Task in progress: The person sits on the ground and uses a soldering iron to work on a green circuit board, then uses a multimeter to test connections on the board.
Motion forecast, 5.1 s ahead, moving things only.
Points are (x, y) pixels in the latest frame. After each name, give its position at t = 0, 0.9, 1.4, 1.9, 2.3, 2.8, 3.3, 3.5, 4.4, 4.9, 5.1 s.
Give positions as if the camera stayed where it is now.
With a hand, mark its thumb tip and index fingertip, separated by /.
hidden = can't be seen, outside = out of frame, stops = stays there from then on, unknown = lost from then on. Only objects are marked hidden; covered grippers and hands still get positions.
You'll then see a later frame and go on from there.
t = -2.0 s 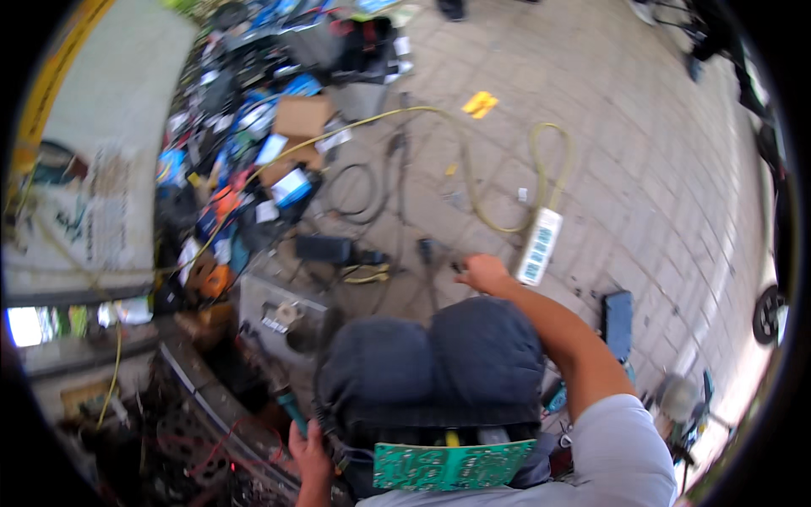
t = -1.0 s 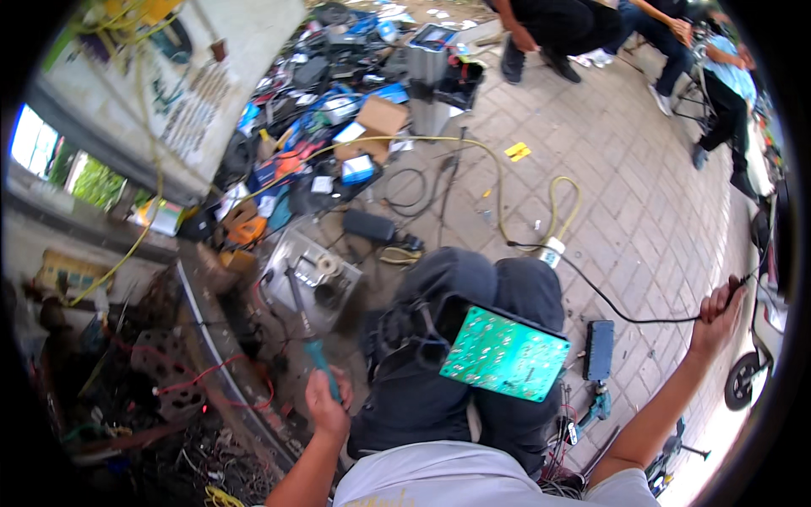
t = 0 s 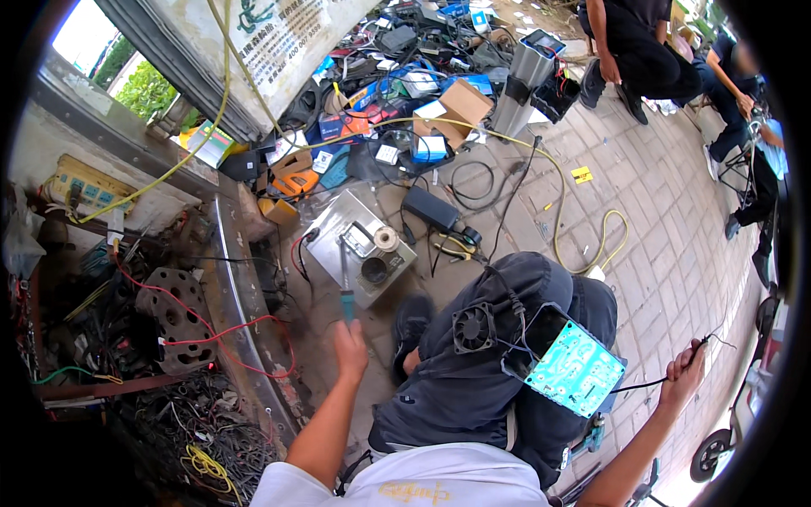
teal-handled soldering iron: (347, 302) (204, 235) (203, 308) (167, 280) (165, 268) (180, 263) hidden hidden hidden hidden hidden
black power cord with stripped ends: (656, 383) (651, 369) (652, 362) (657, 362) (660, 363) (683, 359) (584, 424) (589, 433) (581, 390) (604, 432) (593, 431)
left hand: (355, 321)/(351, 329) (211, 238)/(227, 233) (219, 322)/(237, 315) (167, 286)/(179, 285) (161, 271)/(174, 271) (184, 263)/(190, 267) (551, 424)/(542, 425) (604, 425)/(593, 430) (605, 366)/(595, 353) (613, 422)/(613, 413) (596, 426)/(596, 419)

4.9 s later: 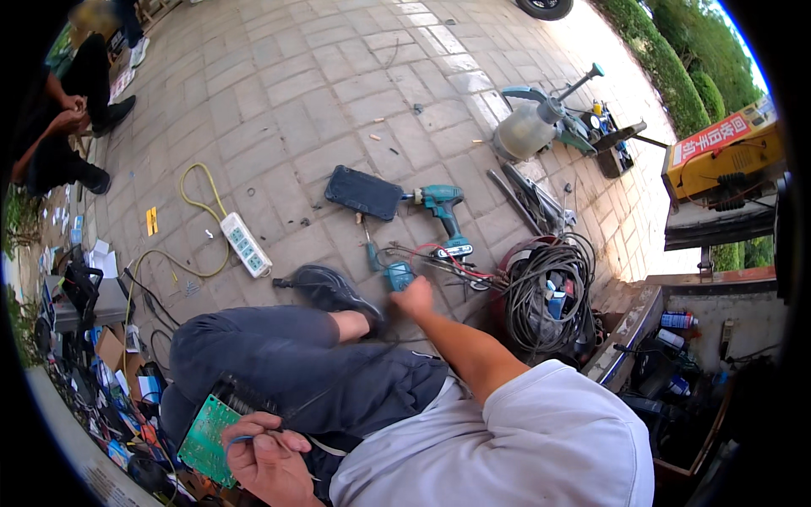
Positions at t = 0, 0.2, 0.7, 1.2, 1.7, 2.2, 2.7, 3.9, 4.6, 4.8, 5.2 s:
black power cord with stripped ends: (289, 422) (297, 418) (284, 428) (278, 436) (290, 449) (301, 461) hidden (300, 501) stops
teal digital multimeter: (400, 276) (389, 278) (211, 261) (96, 438) (211, 413) (216, 397) (205, 404) (186, 428) (167, 452) (172, 450) (204, 464)
red test probe with lead: (463, 271) (463, 271) hidden hidden hidden hidden hidden (280, 433) (485, 144) (500, 166) (332, 388)
left hand: (258, 440)/(256, 422) (282, 426)/(278, 418) (288, 430)/(282, 421) (274, 435)/(276, 428) (228, 439)/(232, 445) (255, 418)/(240, 395) (244, 421)/(235, 404) (226, 435)/(223, 422) (205, 455)/(201, 438) (210, 453)/(204, 436) (248, 473)/(239, 452)
right hand: (392, 297)/(414, 285) (384, 300)/(398, 288) (238, 299)/(243, 241) (120, 460)/(55, 346) (240, 421)/(228, 379) (247, 410)/(238, 371) (252, 425)/(227, 372) (303, 428)/(294, 417) (476, 118)/(478, 115) (502, 111)/(491, 112) (321, 361)/(302, 359)

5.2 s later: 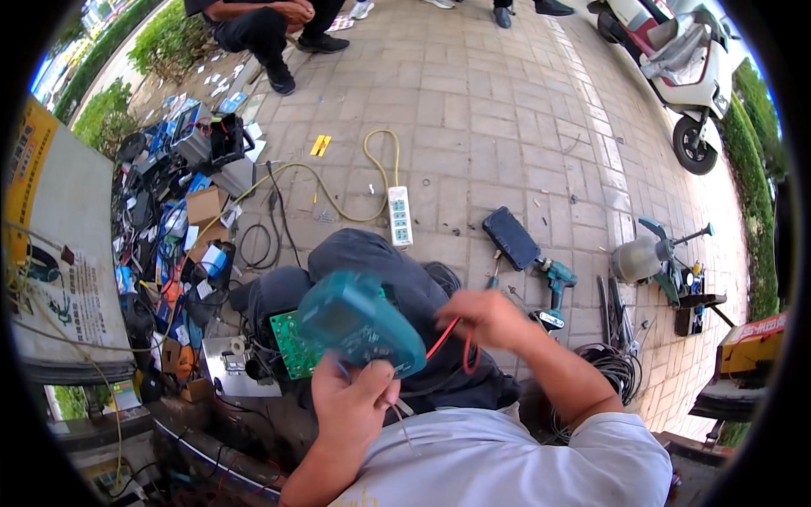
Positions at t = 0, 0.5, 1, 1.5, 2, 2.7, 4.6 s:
black power cord with stripped ends: (397, 416) (321, 412) (373, 425) (434, 435) (493, 409) (458, 434) (461, 419)
teal digital multimeter: (361, 327) (280, 349) (298, 360) stops
red test probe with lead: (466, 342) (604, 243) (507, 287) (462, 304) (541, 305) (497, 282) (509, 320)
black test probe with lead: hidden (601, 236) (504, 289) (448, 286) (515, 277) (492, 265) (407, 288)
left hand: (378, 362)/(372, 344) (294, 371)/(289, 362) (271, 420)/(266, 401) (259, 502)/outside (442, 313)/(467, 313) (455, 330)/(436, 294) (416, 363)/(397, 318)
right hand: (455, 323)/(447, 312) (593, 217)/(595, 230) (499, 299)/(509, 299) (435, 290)/(440, 296) (512, 290)/(499, 284) (470, 177)/(452, 208) (513, 283)/(499, 312)

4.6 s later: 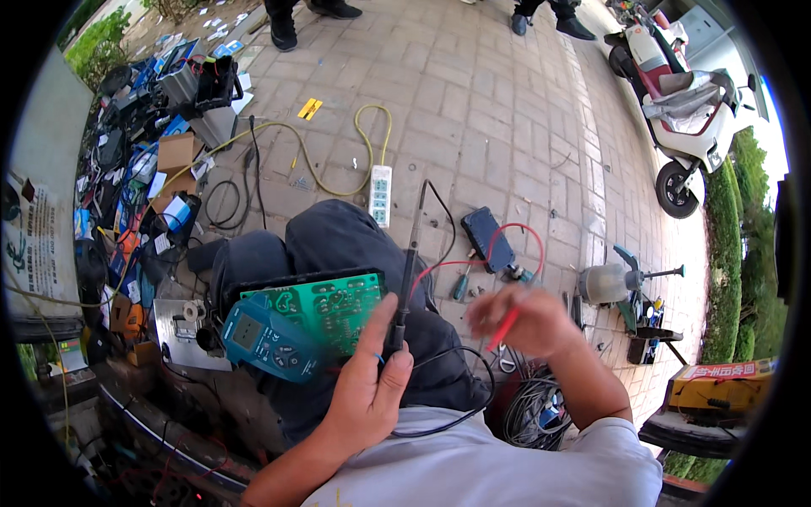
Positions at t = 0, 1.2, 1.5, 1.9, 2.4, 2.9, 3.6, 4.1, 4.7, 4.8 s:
black power cord with stripped ends: (450, 425) (445, 429) (445, 429) (444, 426) (444, 364) (434, 436) (440, 441) (440, 441) (462, 427) (463, 425)
red test probe with lead: (504, 326) (461, 343) (462, 340) (462, 335) (401, 447) (463, 356) (462, 373) (460, 379) (489, 277) (445, 289)
black test probe with lead: (408, 276) (436, 282) (436, 285) (436, 281) (406, 264) (406, 265) (407, 276) (412, 283) (418, 285) (441, 296)
left hand: (407, 360)/(390, 308) (422, 365)/(410, 307) (418, 365)/(409, 312) (415, 366)/(412, 313) (398, 330)/(396, 274) (399, 353)/(423, 315) (408, 359)/(425, 333) (409, 367)/(426, 344) (419, 380)/(435, 357) (433, 385)/(448, 364)
right hand: (515, 289)/(496, 316) (429, 361)/(431, 343) (427, 356)/(429, 341) (426, 351)/(434, 337) (406, 449)/(397, 455) (415, 373)/(443, 345) (451, 379)/(431, 355) (448, 375)/(431, 360) (502, 265)/(462, 261) (461, 274)/(429, 278)

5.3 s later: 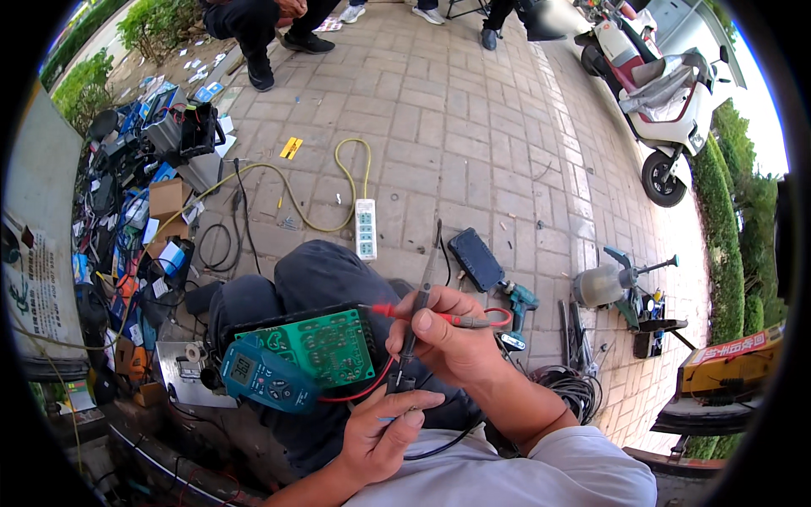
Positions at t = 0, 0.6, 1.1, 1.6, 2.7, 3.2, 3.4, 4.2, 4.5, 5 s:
black power cord with stripped ends: (454, 441) (454, 441) (441, 446) (436, 455) (431, 459) (430, 457) (437, 453) stops
red test probe with lead: (424, 316) (422, 329) (471, 330) (442, 399) (444, 393) (454, 401) (470, 381) (458, 363) (452, 359) (452, 359)
black test probe with lead: (416, 319) (408, 327) (380, 312) (387, 313) (396, 311) (383, 314) (393, 316) (409, 316) stops
left hand: (417, 416)/(433, 399) (415, 416)/(434, 404) (391, 391)/(409, 370) (395, 391)/(413, 367) (405, 386)/(423, 365) (407, 387)/(422, 370) (409, 396)/(424, 373) (425, 393)/(429, 385) (426, 385)/(430, 401) (429, 387)/(437, 386)
right hand: (421, 318)/(402, 312) (409, 331)/(396, 330) (476, 341)/(453, 318) (427, 393)/(416, 388) (435, 388)/(428, 382) (444, 405)/(439, 391) (459, 389)/(454, 371) (437, 389)/(435, 370) (419, 387)/(420, 369) (420, 382)/(425, 366)

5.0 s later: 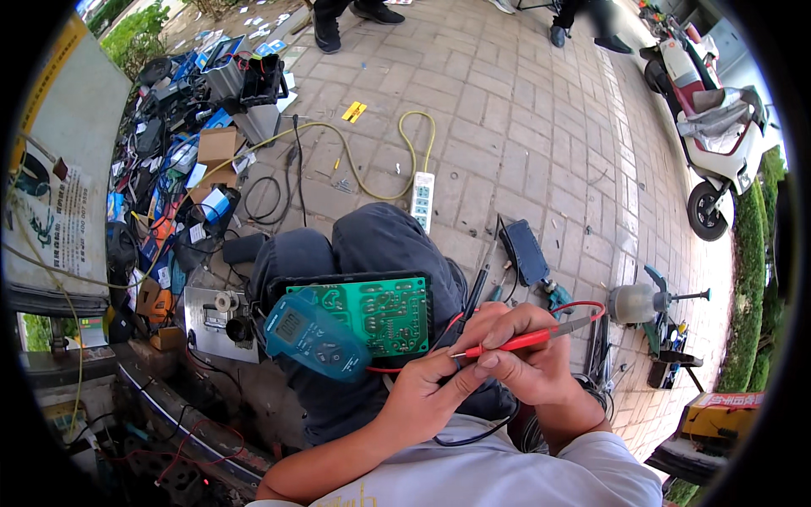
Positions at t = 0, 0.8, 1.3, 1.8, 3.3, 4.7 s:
black power cord with stripped ends: (479, 437) (509, 435) (501, 321) hidden hidden hidden
teal digital multimeter: (314, 338) (314, 338) (314, 338) (313, 325) (608, 62) hidden
red test probe with lead: (520, 342) (538, 296) (515, 287) (505, 283) hidden hidden
black test probe with lead: (476, 289) (522, 291) (504, 279) (496, 274) hidden hidden
left hand: (483, 369)/(487, 370) (495, 381)/(499, 367) (519, 353)/(515, 306) (362, 384)/(330, 308) (525, 306)/(523, 262) (568, 346)/(565, 287)
right hand: (484, 362)/(491, 346) (531, 285)/(498, 287) (490, 343)/(469, 329) (507, 284)/(504, 288) (646, 122)/(565, 86) unknown

